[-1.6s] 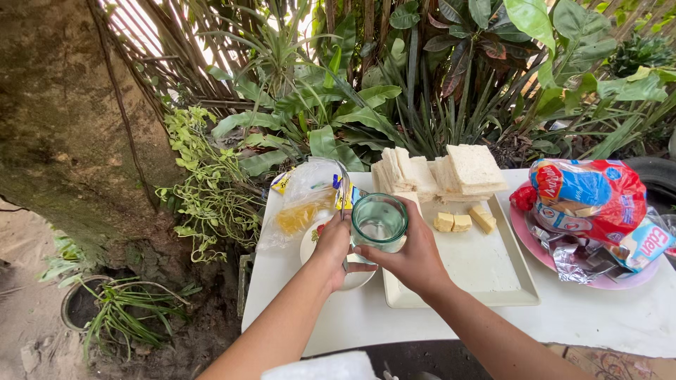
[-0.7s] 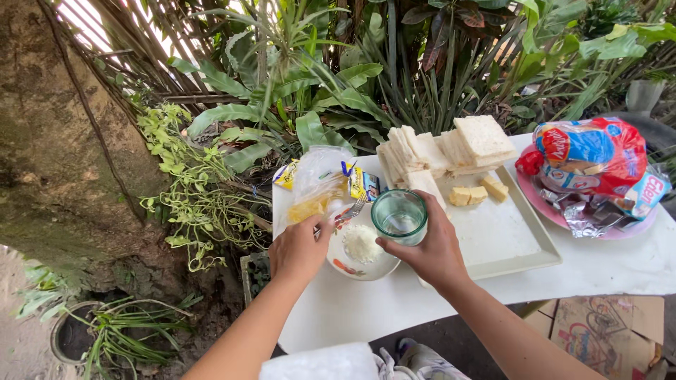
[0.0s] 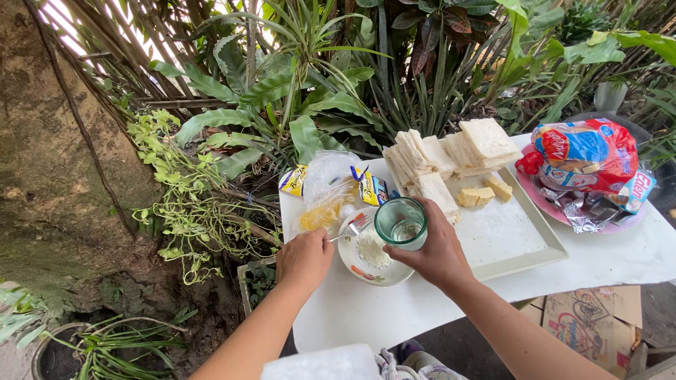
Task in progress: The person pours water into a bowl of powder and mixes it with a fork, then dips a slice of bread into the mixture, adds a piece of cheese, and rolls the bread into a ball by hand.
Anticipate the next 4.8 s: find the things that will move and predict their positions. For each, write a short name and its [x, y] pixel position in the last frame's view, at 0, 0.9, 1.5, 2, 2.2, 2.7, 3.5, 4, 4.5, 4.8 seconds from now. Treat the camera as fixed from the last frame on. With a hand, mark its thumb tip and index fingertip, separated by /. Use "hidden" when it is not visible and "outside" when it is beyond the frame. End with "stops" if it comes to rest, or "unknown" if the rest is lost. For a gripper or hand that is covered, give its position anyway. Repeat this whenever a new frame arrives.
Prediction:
green-tinted drinking glass: [401, 224] [385, 225] [378, 228] [375, 228] [374, 229] stops
right hand: [385, 249]/[409, 199] [373, 253]/[389, 199] [371, 257]/[383, 202] [369, 257]/[380, 201] [370, 258]/[380, 202] [371, 259]/[378, 203] [373, 260]/[377, 203] [373, 260]/[375, 203] stops

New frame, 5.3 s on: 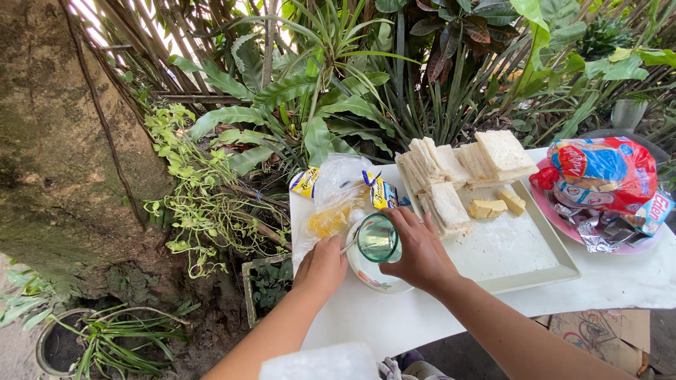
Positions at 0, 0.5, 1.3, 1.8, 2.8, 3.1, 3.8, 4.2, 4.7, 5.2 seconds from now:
green-tinted drinking glass: [379, 239] [379, 240] [376, 241] [380, 235] [429, 218] [443, 213] [491, 223] [565, 231] [589, 250] [573, 250]
metal fork: [348, 247] [348, 249] [349, 249] [348, 247] [352, 264] [344, 267] [349, 259] stops
left hand: [342, 256]/[337, 251] [342, 257]/[337, 253] [343, 257]/[339, 252] [342, 256]/[338, 251] [341, 271]/[334, 271] [335, 271]/[330, 274] [342, 266]/[337, 267] [339, 266]/[332, 268] [325, 264]/[316, 267] [328, 262]/[316, 271]
right hand: [383, 267]/[382, 212] [383, 268]/[379, 213] [385, 273]/[371, 213] [382, 265]/[383, 210] [418, 240]/[438, 192] [432, 233]/[450, 188] [476, 238]/[504, 202] [545, 236]/[592, 218] [567, 255]/[617, 239] [551, 260]/[598, 238]

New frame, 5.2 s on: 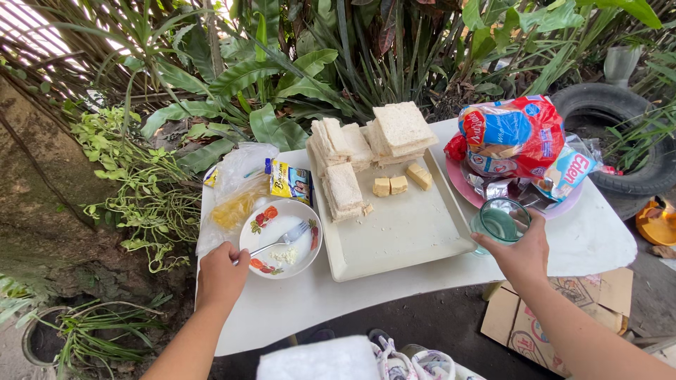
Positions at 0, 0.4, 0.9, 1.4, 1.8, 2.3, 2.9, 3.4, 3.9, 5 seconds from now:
metal fork: [266, 246] [255, 250] [263, 247] [254, 246] [244, 247] [252, 246] [245, 241] [246, 254] [255, 249] [255, 245]
left hand: [246, 252]/[236, 261] [245, 250]/[231, 256] [247, 248]/[244, 250] [236, 245]/[234, 248] [224, 243]/[224, 247] [234, 245]/[232, 249] [226, 245]/[227, 248] [222, 250]/[223, 255] [235, 249]/[238, 251] [233, 245]/[235, 247]
right hand: [473, 236]/[524, 210] [438, 190]/[473, 153] [325, 232]/[323, 202] [321, 260]/[314, 209] [322, 259]/[317, 210] [315, 255]/[294, 202] [310, 270]/[295, 202] stops

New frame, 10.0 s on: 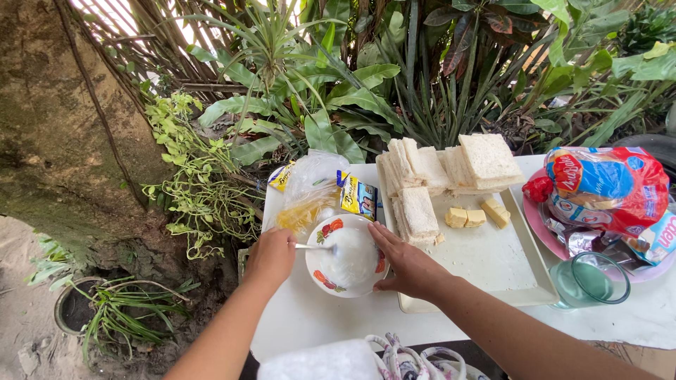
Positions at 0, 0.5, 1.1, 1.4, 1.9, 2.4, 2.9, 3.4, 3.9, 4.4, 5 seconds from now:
right hand: [379, 292]/[372, 221] [380, 296]/[370, 222] [377, 297]/[368, 224] [376, 298]/[367, 224] [377, 301]/[368, 225] [375, 300]/[367, 223] [376, 301]/[369, 227] [376, 300]/[371, 228] [402, 288]/[404, 246] [427, 288]/[442, 241] [394, 302]/[386, 253]

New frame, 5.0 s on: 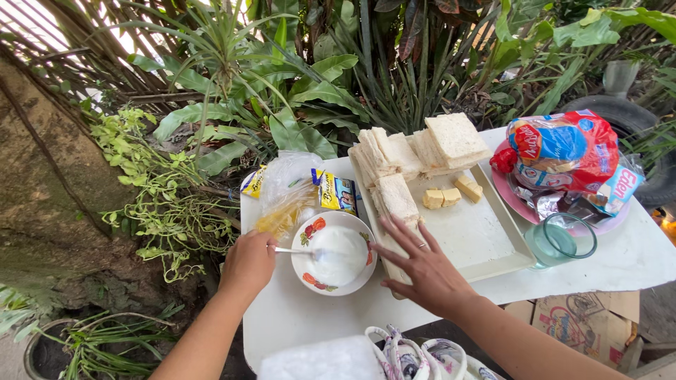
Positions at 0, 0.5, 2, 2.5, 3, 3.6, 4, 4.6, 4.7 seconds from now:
metal fork: [294, 251] [289, 247] [291, 246] [302, 240] [296, 256] [298, 245] [302, 252] [300, 248] [297, 257]
right hand: [384, 287]/[368, 241] [378, 289]/[366, 244] [353, 294]/[368, 232] [353, 299]/[366, 233] stops

